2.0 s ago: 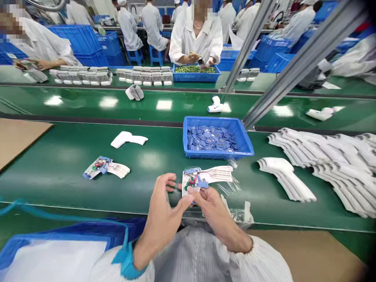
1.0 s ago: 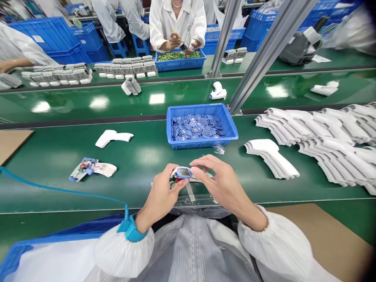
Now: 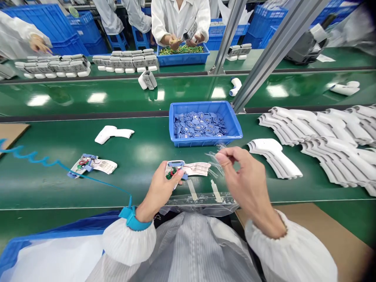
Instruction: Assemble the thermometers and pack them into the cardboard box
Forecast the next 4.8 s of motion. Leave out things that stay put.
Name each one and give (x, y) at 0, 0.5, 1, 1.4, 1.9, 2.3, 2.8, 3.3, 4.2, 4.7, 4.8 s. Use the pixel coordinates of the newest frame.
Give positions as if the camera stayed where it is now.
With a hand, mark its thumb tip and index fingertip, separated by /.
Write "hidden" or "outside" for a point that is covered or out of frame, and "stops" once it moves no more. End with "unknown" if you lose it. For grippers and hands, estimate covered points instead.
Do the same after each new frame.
white and blue thermometer body: (186, 170) (191, 176) (177, 174) (192, 186) (194, 176) (170, 183) (164, 179) (156, 172) (165, 173) (175, 163) (179, 159)
white plastic cover shell: (274, 151) (270, 149) (200, 176) (194, 181) (188, 181) (167, 188) (165, 182) (153, 176) (163, 178) (175, 165) (179, 160)
left hand: (185, 171)/(180, 168) (186, 169)/(188, 167) (184, 163)/(192, 166) (197, 190)/(189, 168) (184, 186)/(182, 170) (186, 188)/(186, 183) (181, 186)/(173, 183) (157, 181)/(154, 170) (176, 159)/(177, 164) (181, 164)/(181, 157) (182, 166)/(179, 160)
right hand: (214, 157)/(213, 162) (272, 158)/(279, 163) (210, 181)/(211, 169) (195, 193)/(201, 196) (195, 191)/(198, 199) (169, 157)/(184, 178) (174, 148)/(177, 168) (187, 129)/(184, 132) (179, 147)/(176, 144) (185, 157)/(175, 151) (189, 157)/(179, 154)

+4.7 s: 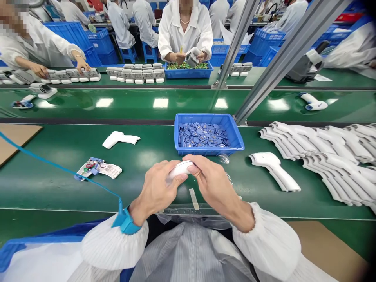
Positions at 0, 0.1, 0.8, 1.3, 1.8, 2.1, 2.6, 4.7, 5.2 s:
white and blue thermometer body: (181, 170) (185, 166) (170, 185) (164, 186) (107, 106) stops
white and blue thermometer body: (98, 169) (98, 169) (98, 169) (98, 169) (98, 169) (110, 171) (148, 184) (163, 175) (164, 174)
white plastic cover shell: (181, 172) (185, 168) (170, 189) (164, 188) (107, 108) stops
left hand: (186, 172)/(185, 164) (186, 173)/(183, 167) (159, 168)/(160, 177) (160, 161)/(153, 175) unknown
right hand: (190, 165)/(181, 159) (194, 165)/(184, 162) (180, 175)/(181, 194) (170, 187)/(171, 187) (178, 183)/(179, 175) (172, 180)/(172, 173) (152, 186)/(156, 200) unknown

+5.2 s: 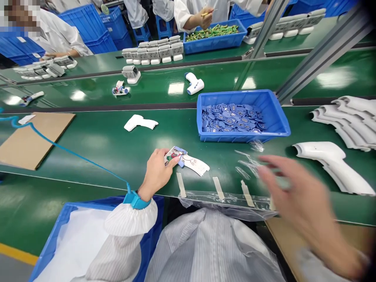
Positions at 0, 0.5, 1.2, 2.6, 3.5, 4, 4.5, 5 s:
white and blue thermometer body: (185, 160) (186, 168) (183, 180) (184, 186) (184, 191) (175, 192) stops
left hand: (177, 157)/(172, 154) (169, 152)/(171, 154) (158, 168)/(164, 163) (152, 179)/(158, 165) (157, 188)/(155, 166) (150, 180)/(145, 166) (147, 179)/(142, 167) (146, 174)/(146, 165)

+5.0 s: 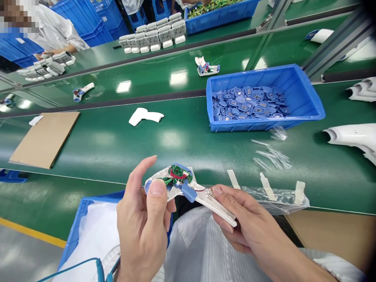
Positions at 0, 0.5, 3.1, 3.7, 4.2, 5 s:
white and blue thermometer body: (187, 188) (189, 186) (158, 140) stops
white and blue thermometer body: (207, 67) (207, 67) (281, 38) (280, 21) (257, 114) hidden
white and blue thermometer body: (83, 92) (83, 92) (83, 92) (99, 75) (111, 141) (111, 141)
right hand: (210, 188)/(222, 217) (213, 183)/(214, 208) (278, 29)/(284, 34) (267, 8)/(286, 12) (279, 117)/(275, 128) (284, 167)/(273, 172)

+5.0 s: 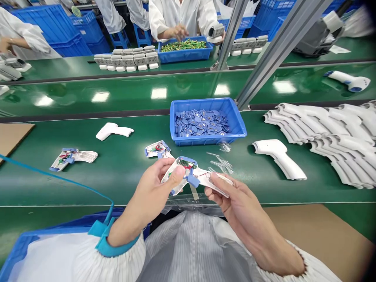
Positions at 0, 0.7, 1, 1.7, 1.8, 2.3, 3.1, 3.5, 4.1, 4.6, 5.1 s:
white and blue thermometer body: (193, 175) (203, 178) (204, 177) (201, 173) (204, 175) (205, 171) (195, 175) (169, 179) (164, 180) (166, 170) (162, 148)
white plastic cover shell: (279, 154) (279, 154) (279, 154) (279, 154) (274, 151) (257, 156) (190, 179) (167, 183) (163, 182) (169, 171) (163, 151)
left hand: (184, 164)/(182, 165) (183, 172)/(180, 163) (197, 179)/(196, 175) (195, 168)/(195, 171) (197, 168)/(199, 170) (192, 162)/(198, 170) (199, 182)/(197, 170) (189, 184)/(190, 180) (185, 183)/(181, 179) (167, 174)/(173, 168) (179, 157)/(175, 155)
right hand: (211, 174)/(208, 178) (224, 179)/(220, 189) (221, 178)/(216, 170) (262, 161)/(276, 156) (271, 157)/(284, 154) (254, 166)/(264, 158) (201, 184)/(203, 177) (173, 152)/(185, 172) (175, 150)/(179, 171) (193, 120)/(192, 121) (186, 136)/(180, 136)

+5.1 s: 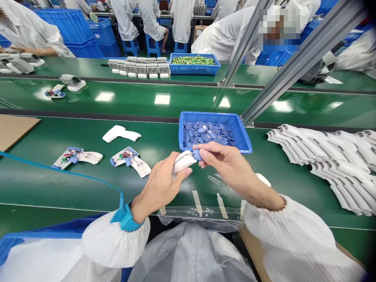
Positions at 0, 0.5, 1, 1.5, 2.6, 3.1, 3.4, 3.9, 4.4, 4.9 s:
white and blue thermometer body: (130, 160) (130, 160) (130, 160) (130, 160) (130, 160) (146, 168) (168, 181) (178, 173) (177, 184) (178, 193)
white and blue thermometer body: (183, 162) (194, 175) (198, 183) (189, 190) (170, 110) stops
white plastic cover shell: (184, 164) (193, 177) (198, 184) (189, 193) (170, 110) stops
white plastic cover shell: (263, 180) (263, 180) (263, 180) (263, 180) (263, 180) (263, 180) (225, 184) (186, 188) (174, 189) (177, 198)
left hand: (189, 168)/(184, 166) (195, 170)/(191, 170) (184, 163)/(183, 180) (174, 164)/(176, 181) unknown
right hand: (200, 149)/(192, 148) (196, 167)/(187, 166) (204, 183)/(201, 176) (198, 187)/(198, 194) unknown

